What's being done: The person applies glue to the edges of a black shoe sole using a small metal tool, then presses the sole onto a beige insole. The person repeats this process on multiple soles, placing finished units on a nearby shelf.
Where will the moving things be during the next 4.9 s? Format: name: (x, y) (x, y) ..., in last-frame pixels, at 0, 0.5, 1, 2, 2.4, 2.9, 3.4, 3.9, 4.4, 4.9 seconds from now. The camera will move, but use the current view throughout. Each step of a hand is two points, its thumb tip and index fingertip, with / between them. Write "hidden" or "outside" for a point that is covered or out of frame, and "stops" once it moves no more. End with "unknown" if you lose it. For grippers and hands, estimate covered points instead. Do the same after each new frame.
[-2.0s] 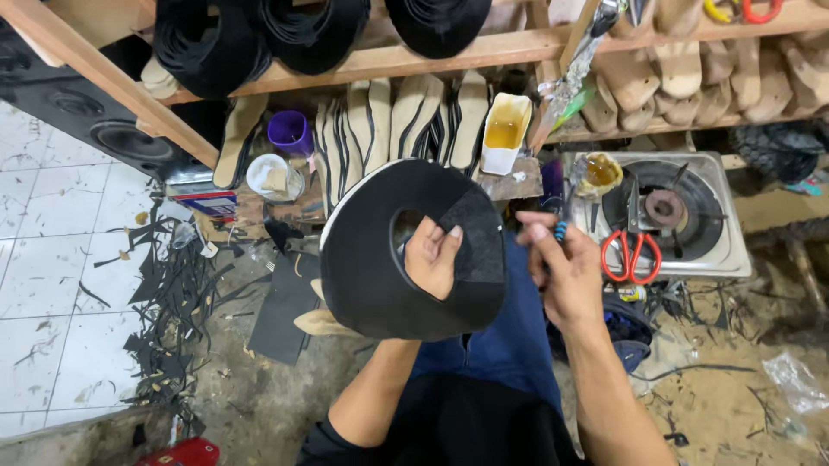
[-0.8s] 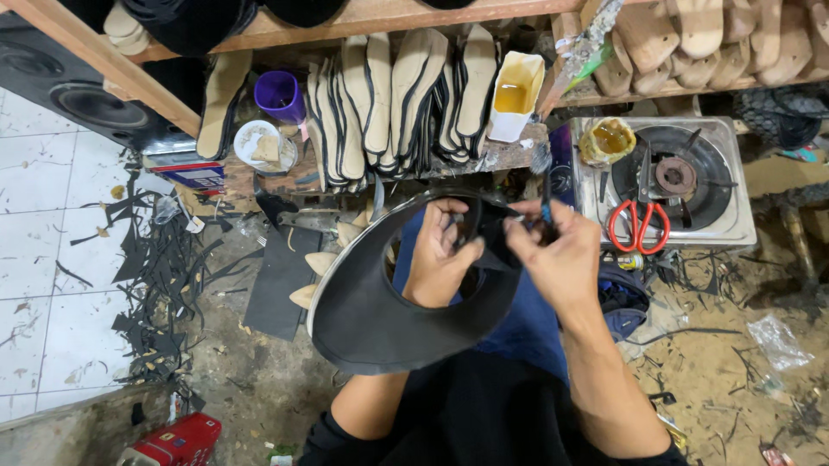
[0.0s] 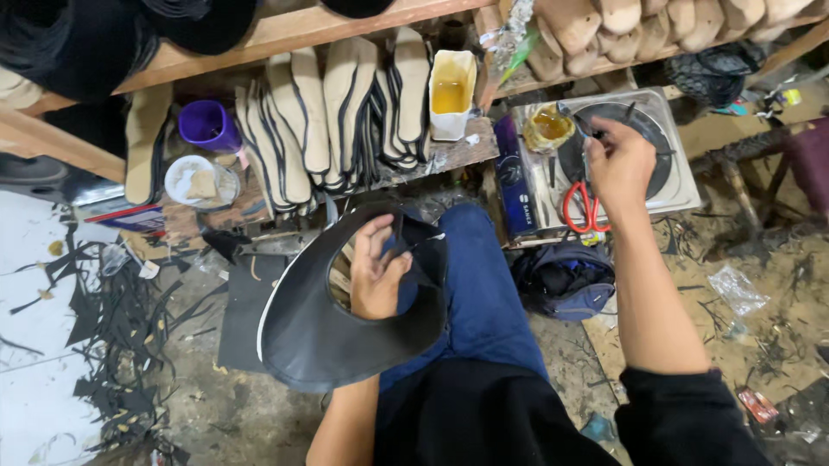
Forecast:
black shoe upper: (337, 324) (348, 323) (354, 287) (366, 263) (390, 273) (403, 264) (407, 249) (410, 247) (396, 279) (389, 285)
small glue brush: (586, 128) (574, 120) (697, 59) (437, 226) (435, 248) (438, 238) (441, 244) (445, 250) (448, 256) (445, 266)
left hand: (406, 257)/(388, 219) (408, 259)/(389, 223) (407, 250)/(393, 219) (407, 242)/(398, 216) (397, 243)/(381, 211) (409, 253)/(390, 221) (407, 248)/(391, 219) (404, 242)/(394, 218) (404, 253)/(388, 223) (403, 254)/(391, 225)
right hand: (585, 140)/(594, 119) (577, 112)/(588, 114) (712, 96)/(718, 76) (450, 238)/(445, 236) (448, 252)/(443, 249) (446, 243)/(457, 241) (457, 234)/(449, 230) (459, 244)/(450, 233) (469, 260)/(456, 254) (460, 268)/(459, 263)

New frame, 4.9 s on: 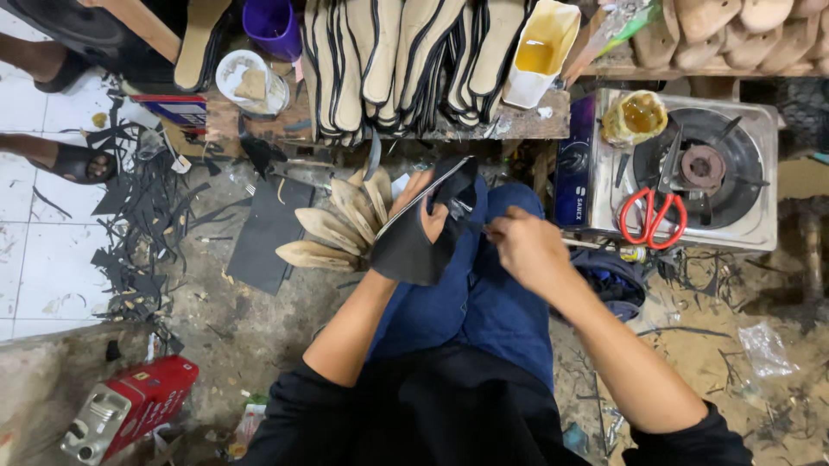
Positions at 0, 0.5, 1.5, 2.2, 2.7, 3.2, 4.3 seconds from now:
black shoe upper: (414, 233) (397, 239) (384, 232) (386, 231) (408, 218) (379, 267) (377, 262)
small glue brush: (479, 228) (653, 115) (513, 209) (465, 218) (473, 223) (456, 218) (462, 230)
left hand: (437, 205)/(434, 171) (439, 201)/(440, 165) (428, 197)/(425, 162) (434, 208)/(429, 156) (441, 196)/(430, 166) (431, 198)/(419, 194) (431, 195)/(424, 189)
right hand: (495, 234)/(494, 230) (663, 110)/(669, 112) (526, 222)/(527, 206) (475, 228)/(471, 222) (483, 231)/(480, 227) (466, 230)/(463, 224) (480, 245)/(475, 242)

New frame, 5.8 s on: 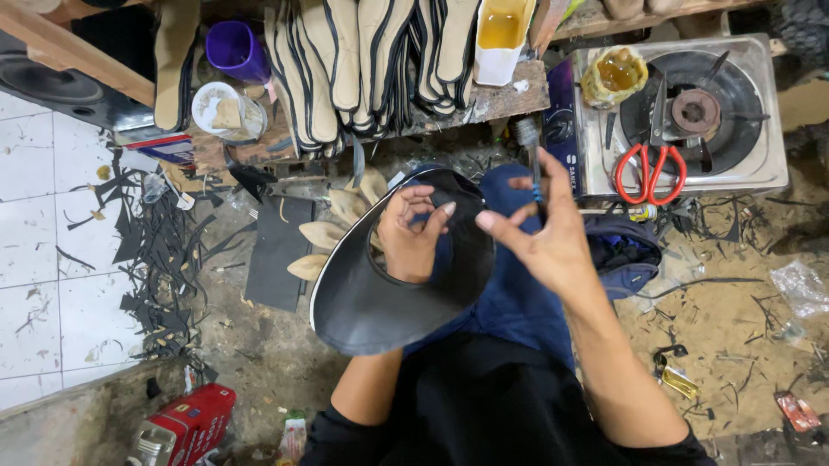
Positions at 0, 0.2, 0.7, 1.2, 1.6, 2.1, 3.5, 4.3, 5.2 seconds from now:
black shoe upper: (382, 287) (389, 289) (493, 265) (459, 274) (427, 278) (385, 309) (306, 200) (334, 193) (393, 277)
small glue brush: (536, 181) (512, 178) (511, 168) (509, 164) (496, 168) (547, 56) (559, 62) (505, 147) (499, 179)
left hand: (450, 212)/(431, 194) (460, 214)/(437, 195) (461, 183)/(466, 195) (465, 194)/(469, 189) (439, 187)/(445, 189) (444, 202)/(440, 186) (389, 171)/(402, 157) (418, 179)/(437, 165) (373, 170)/(380, 159)
right hand: (487, 223)/(538, 156) (474, 226)/(535, 141) (483, 217)/(511, 130) (487, 218)/(524, 130) (477, 230)/(506, 135) (546, 90)/(541, 69) (553, 60)/(554, 46) (509, 156)/(510, 140) (503, 186)/(503, 168)

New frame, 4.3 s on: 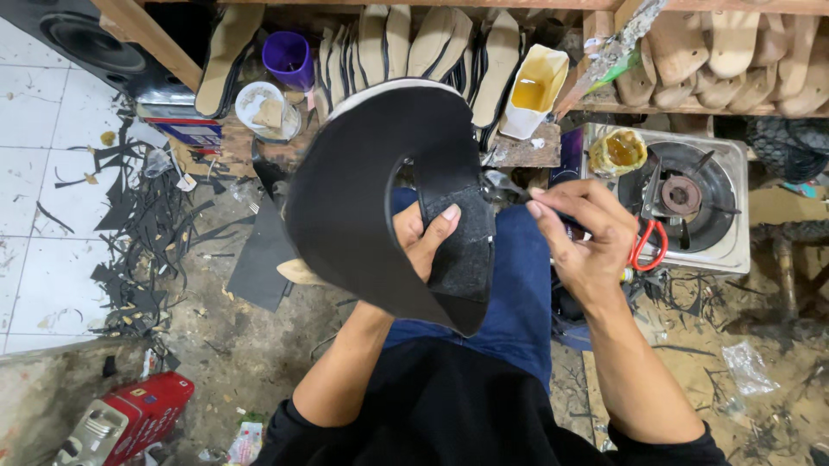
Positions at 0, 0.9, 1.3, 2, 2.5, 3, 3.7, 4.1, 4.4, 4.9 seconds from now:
black shoe upper: (373, 207) (411, 293) (440, 297) (435, 268) (317, 245) (333, 305) (373, 320) (438, 315) (449, 314) (448, 316)
small glue brush: (534, 197) (523, 224) (514, 220) (510, 266) (507, 200) (547, 91) (563, 116) (538, 184) (531, 205) (525, 202)
left hand: (452, 209)/(469, 200) (413, 193)/(419, 185) (417, 191)/(425, 190) (382, 187)/(389, 165) (429, 204)/(446, 198) (436, 246)/(413, 195) (396, 202)/(393, 186) (425, 178)/(422, 157) (442, 180)/(447, 172) (450, 200)/(467, 194)
right hand: (535, 206)/(540, 192) (525, 230)/(529, 214) (518, 230)/(522, 217) (522, 272)/(520, 259) (516, 209)/(518, 194) (562, 82)/(566, 83) (572, 110)/(575, 103) (541, 202)/(541, 186) (532, 214)/(539, 199) (527, 210)/(533, 193)

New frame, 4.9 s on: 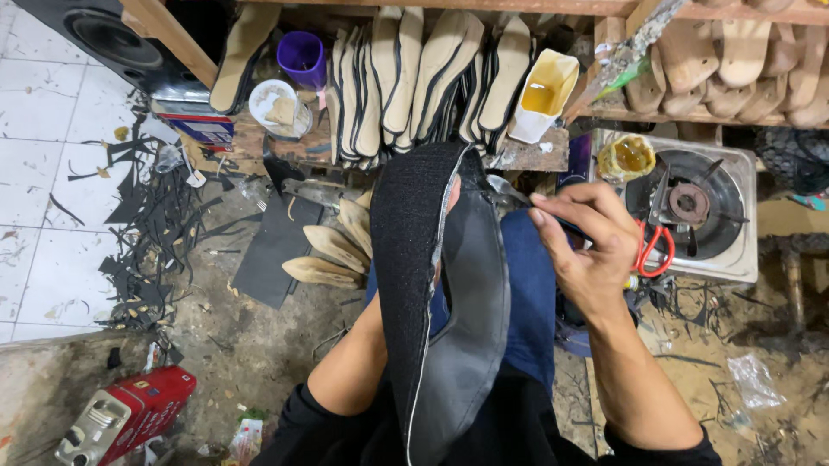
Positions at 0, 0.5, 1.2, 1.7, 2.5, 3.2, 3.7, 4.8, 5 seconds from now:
black shoe upper: (453, 317) (455, 298) (460, 277) (459, 280) (454, 272) (379, 198) (364, 208) (395, 202) (383, 202)
small glue brush: (534, 205) (524, 236) (578, 207) (538, 219) (536, 222) (583, 115) (552, 85) (541, 204) (553, 214)
left hand: (459, 202)/(475, 197) (420, 175)/(434, 176) (472, 231)/(474, 216) (467, 235)/(468, 216) (461, 223)/(461, 206) (425, 234)/(425, 214) (403, 223)/(403, 203) (445, 222)/(453, 210) (437, 212)/(444, 218)
right hand: (536, 213)/(542, 197) (530, 249)/(530, 232) (552, 224)/(542, 197) (535, 223)/(530, 200) (537, 228)/(532, 208) (590, 130)/(599, 116) (562, 81)/(565, 84) (548, 210)/(549, 197) (561, 214)/(563, 202)

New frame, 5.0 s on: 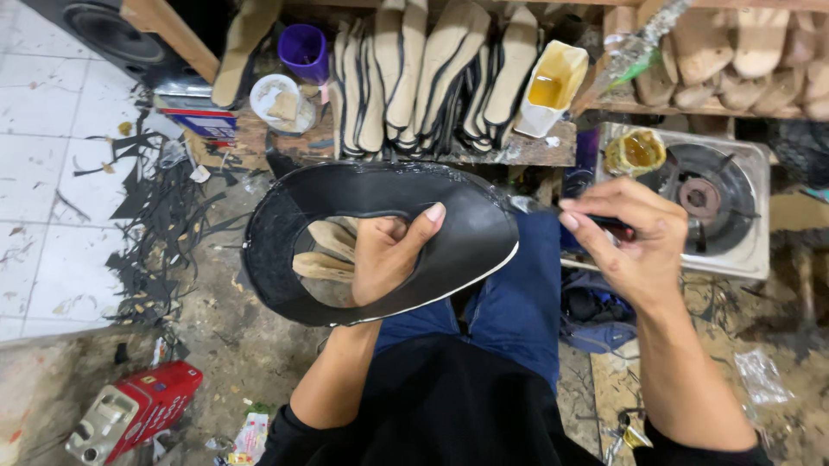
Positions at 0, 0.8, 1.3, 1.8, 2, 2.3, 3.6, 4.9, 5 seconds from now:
black shoe upper: (386, 201) (399, 217) (377, 203) (424, 199) (420, 198) (411, 202) (453, 179) (461, 217) (462, 210)
small glue brush: (560, 212) (574, 91) (574, 97) (569, 163) (556, 183) (541, 208) (539, 242) (557, 246) (535, 251)
left hand: (441, 211)/(448, 217) (441, 237)/(436, 248) (424, 222)/(431, 228) (476, 216)/(482, 232) (472, 218)/(483, 224) (451, 208)/(454, 218) (470, 198)/(447, 221) (463, 172)/(456, 163) (464, 164)/(459, 131)
right hand: (568, 213)/(570, 201) (577, 98)/(580, 89) (593, 82)/(601, 87) (569, 178)/(574, 163) (561, 189)/(568, 172) (550, 213)/(553, 198) (548, 248)/(553, 237) (557, 257)/(562, 246) (543, 263)/(547, 253)

